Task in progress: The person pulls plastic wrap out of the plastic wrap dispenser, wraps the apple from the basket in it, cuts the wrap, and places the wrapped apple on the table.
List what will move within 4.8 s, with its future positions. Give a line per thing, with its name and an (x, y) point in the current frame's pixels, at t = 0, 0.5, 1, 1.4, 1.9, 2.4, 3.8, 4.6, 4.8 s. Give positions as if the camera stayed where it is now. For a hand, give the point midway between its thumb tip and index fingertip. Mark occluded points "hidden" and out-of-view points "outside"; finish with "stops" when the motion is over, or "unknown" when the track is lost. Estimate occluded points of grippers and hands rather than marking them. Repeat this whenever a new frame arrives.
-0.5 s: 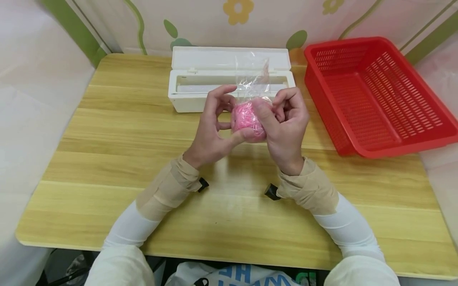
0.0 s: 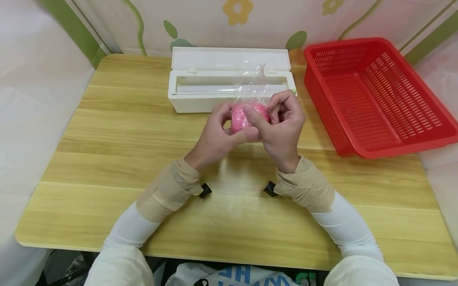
pink apple: (248, 118) (247, 119) (238, 110) (242, 112) (242, 114) (239, 114) (248, 132) (254, 134) (254, 131)
clear plastic wrap sheet: (250, 90) (245, 89) (231, 81) (234, 83) (235, 84) (245, 96) (263, 118) stops
left hand: (252, 115) (252, 120) (238, 105) (244, 108) (248, 117) (245, 112) (254, 136) (256, 134) (256, 130)
right hand: (260, 105) (255, 106) (268, 95) (268, 102) (267, 99) (278, 72) (275, 89) (278, 90) (274, 94)

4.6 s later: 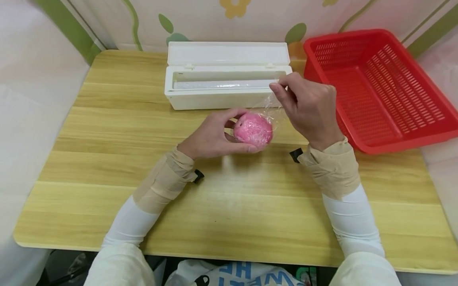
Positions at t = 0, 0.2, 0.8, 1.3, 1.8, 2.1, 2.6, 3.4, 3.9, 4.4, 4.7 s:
pink apple: (253, 131) (253, 128) (250, 122) (244, 120) (237, 116) (232, 115) (225, 112) (221, 99) (236, 109) (245, 114) (245, 116)
clear plastic wrap sheet: (264, 116) (261, 116) (251, 117) (243, 115) (237, 113) (232, 113) (225, 111) (223, 97) (235, 107) (244, 113) (245, 115)
left hand: (255, 132) (255, 127) (251, 123) (250, 120) (244, 117) (240, 108) (234, 112) (223, 90) (233, 94) (244, 116) (247, 119)
right hand: (277, 86) (273, 89) (259, 104) (251, 113) (244, 114) (239, 116) (231, 117) (232, 105) (230, 109) (235, 108) (236, 105)

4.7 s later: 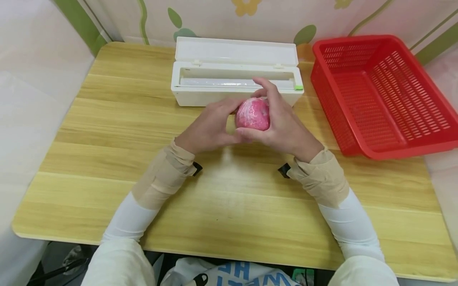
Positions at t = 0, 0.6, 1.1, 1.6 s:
pink apple: (253, 116) (250, 101) (248, 105) (245, 113)
clear plastic wrap sheet: (253, 114) (250, 100) (248, 104) (245, 113)
left hand: (254, 119) (248, 105) (244, 105) (242, 116)
right hand: (244, 105) (249, 95) (249, 100) (244, 116)

